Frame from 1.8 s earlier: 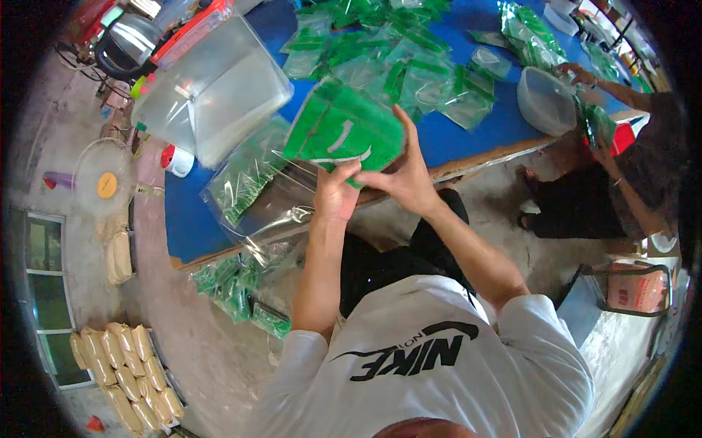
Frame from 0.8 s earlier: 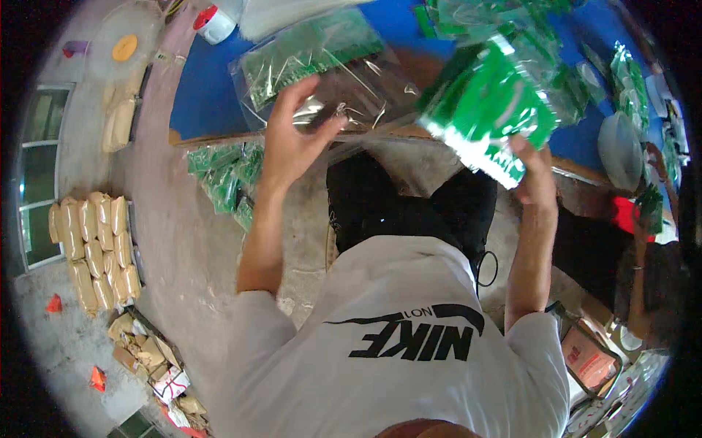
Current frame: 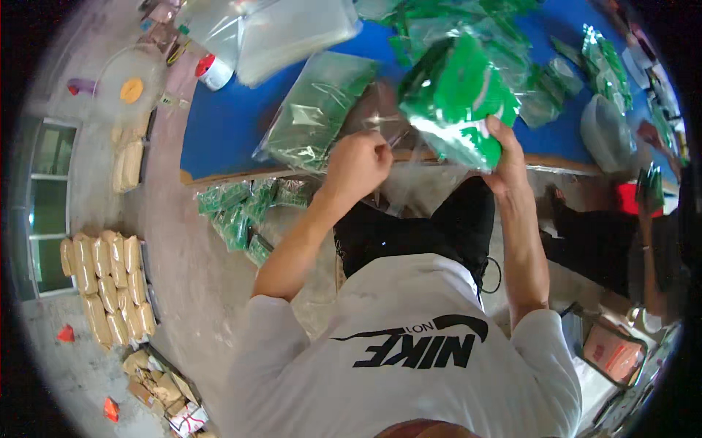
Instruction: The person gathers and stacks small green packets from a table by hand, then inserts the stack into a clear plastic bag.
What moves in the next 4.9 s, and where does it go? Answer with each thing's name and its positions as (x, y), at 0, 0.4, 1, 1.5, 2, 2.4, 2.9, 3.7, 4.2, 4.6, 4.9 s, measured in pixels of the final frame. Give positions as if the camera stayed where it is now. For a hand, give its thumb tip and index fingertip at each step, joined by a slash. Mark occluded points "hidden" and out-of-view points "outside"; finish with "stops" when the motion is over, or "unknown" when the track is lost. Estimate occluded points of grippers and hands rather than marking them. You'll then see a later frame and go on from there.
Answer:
stack of green packets: (458, 99) (440, 149) (360, 79) (358, 93) (355, 91) (356, 87) (289, 88) stops
clear plastic bag: (342, 120) (361, 123) (340, 118) (368, 111) (374, 116) (374, 116) (378, 122) (363, 128) (305, 121) (297, 123) (297, 123)
stack of green packets: hidden hidden hidden hidden hidden hidden hidden hidden hidden (443, 146) (395, 155)
left hand: (386, 149)/(382, 148) (376, 123)/(364, 127) (411, 107)/(402, 107) (288, 77)/(310, 76) (269, 88)/(292, 79) (274, 83)/(300, 73) (329, 91)/(321, 64) (349, 134)/(361, 95) (314, 155)/(312, 122) (435, 166)/(451, 160) (398, 177)/(400, 167)
right hand: (493, 114)/(469, 105) (453, 138)/(444, 144) (380, 84)/(372, 82) (366, 80)/(377, 80) (366, 84)/(404, 86) (357, 121)/(393, 85) (399, 146)/(402, 110) (432, 61)/(454, 36) (493, 126)/(524, 99) (466, 187)/(464, 164) (460, 142)/(461, 114)

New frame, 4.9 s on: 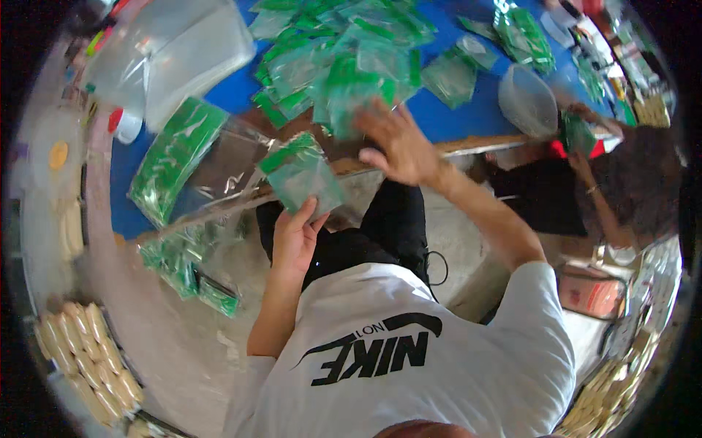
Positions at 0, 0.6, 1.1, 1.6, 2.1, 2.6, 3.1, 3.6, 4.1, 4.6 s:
stack of green packets: (302, 176) (302, 183) (299, 185) (303, 184) (320, 174) (316, 175) (298, 184) (290, 188) (288, 195) (308, 161)
left hand: (309, 198)/(310, 187) (309, 209)/(306, 193) (315, 207)/(314, 192) (309, 217)/(303, 196) (330, 199)/(326, 184) (325, 204)/(320, 189) (314, 211)/(308, 189) (298, 221)/(291, 200) (292, 226)/(286, 204) (318, 196)/(311, 170)
right hand: (365, 147)/(362, 118) (373, 178)/(367, 155) (365, 188)/(352, 176) (372, 159)/(368, 164) (367, 174)/(358, 148) (374, 133)/(371, 108) (332, 158)/(320, 144) (332, 132)/(337, 99) (355, 177)/(343, 144) (368, 126)/(337, 138)

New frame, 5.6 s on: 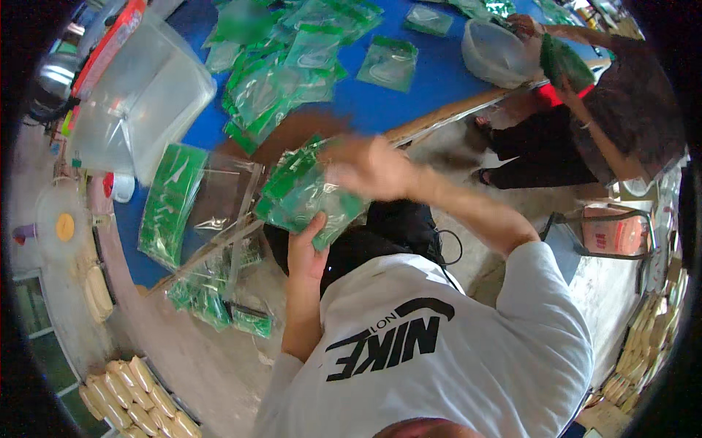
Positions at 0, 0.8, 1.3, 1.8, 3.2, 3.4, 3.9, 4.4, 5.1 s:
stack of green packets: (310, 193) (312, 191) (298, 199) (268, 215) (276, 216) (277, 212) (280, 213) (279, 225) (282, 220)
left hand: (315, 214)/(309, 196) (316, 222)/(304, 208) (291, 229)/(289, 206) (279, 239)/(270, 220) (285, 243)/(282, 222) (288, 234)/(285, 217) (291, 243)/(285, 221) (287, 256)/(284, 233) (283, 246)/(287, 215)
right hand: (333, 180)/(330, 146) (401, 23)/(417, 24) (383, 134)/(383, 119) (296, 153)/(279, 139) (303, 177)/(288, 168) (283, 120)/(276, 104) (298, 84)/(309, 61) (283, 156)/(273, 131) (301, 122)/(301, 97)

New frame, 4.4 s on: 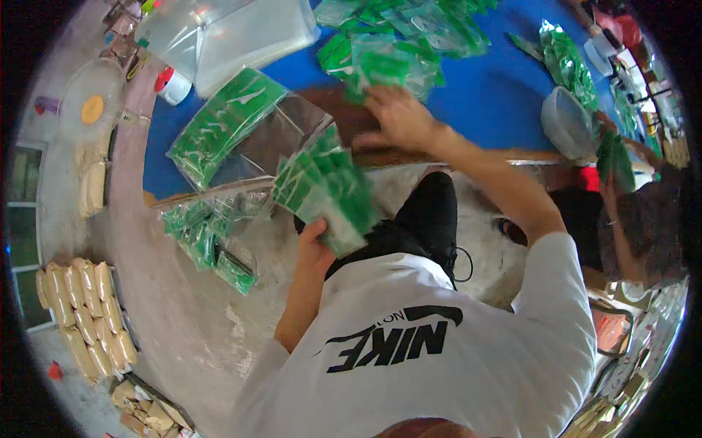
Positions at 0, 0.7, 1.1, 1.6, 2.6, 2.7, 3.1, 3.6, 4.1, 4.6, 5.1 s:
stack of green packets: (326, 189) (335, 185) (325, 179) (323, 181) (338, 177) (344, 182) (340, 175) (332, 174) (321, 188) (350, 182) (325, 188)
left hand: (323, 222)/(325, 199) (326, 210)/(339, 184) (321, 208)/(328, 188) (313, 212)/(323, 185) (315, 212)/(329, 188) (320, 217)/(334, 193) (327, 210)/(336, 186) (325, 204)/(334, 183) (306, 225)/(316, 202) (323, 217)/(338, 189) (303, 224)/(317, 188)
right hand: (362, 128)/(363, 101) (397, 106)/(407, 84) (388, 99)/(401, 90) (380, 122)/(382, 88) (391, 166)/(390, 171) (388, 146)/(392, 154) (382, 89)/(385, 69) (384, 138)/(375, 118) (380, 166)/(374, 129) (410, 166)/(400, 164) (415, 96)/(423, 80)

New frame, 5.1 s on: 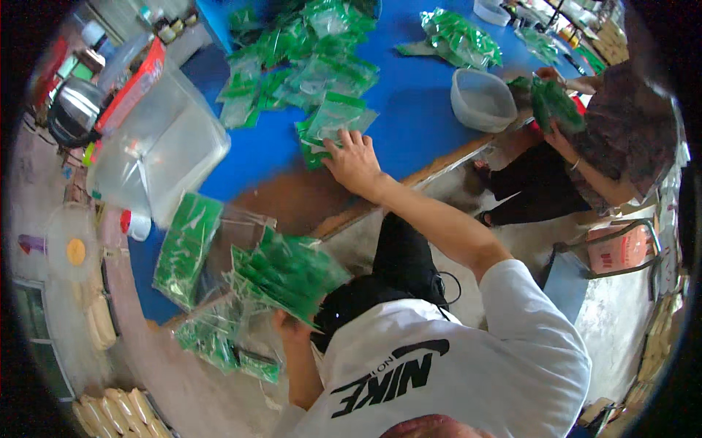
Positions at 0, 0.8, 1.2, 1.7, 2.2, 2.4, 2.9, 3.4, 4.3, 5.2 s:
stack of green packets: (288, 274) (286, 281) (254, 196) (289, 158) (272, 177) (270, 177) (284, 187) (297, 180) (292, 195) (303, 172)
left hand: (282, 311)/(284, 276) (280, 292)/(286, 262) (272, 223)/(262, 200) (307, 193)/(269, 160) (270, 205)/(260, 187) (271, 207)/(258, 191) (304, 215)/(306, 209) (322, 212)/(305, 190) (302, 214)/(275, 184) (312, 199)/(303, 183)
right hand: (328, 159)/(329, 140) (322, 161)/(330, 152) (298, 186)/(295, 144) (305, 198)/(313, 118) (300, 214)/(297, 152) (305, 216)/(301, 159) (314, 225)/(306, 159) (310, 212)/(308, 153) (297, 138)/(301, 167) (324, 215)/(315, 171)

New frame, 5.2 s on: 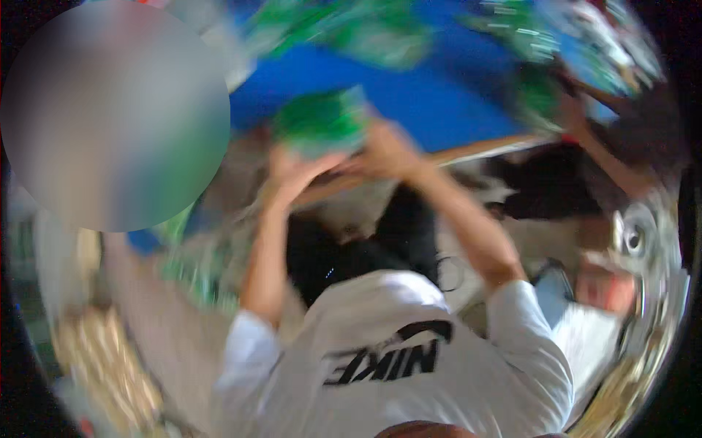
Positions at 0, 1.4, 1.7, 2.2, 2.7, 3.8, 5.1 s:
stack of green packets: (320, 123) (320, 112) (319, 125) (313, 128) (319, 149) (353, 217) (338, 207)
left hand: (325, 154)/(317, 134) (310, 148)/(304, 124) (307, 157)/(274, 116) (315, 162)/(284, 116) (321, 178)/(295, 120) (330, 200)/(302, 179) (226, 241)/(205, 222)
right hand: (335, 174)/(333, 123) (318, 139)/(327, 107) (333, 140)/(354, 78) (321, 140)/(338, 104) (331, 189)/(311, 102) (344, 237)/(337, 200) (344, 186)/(337, 179)

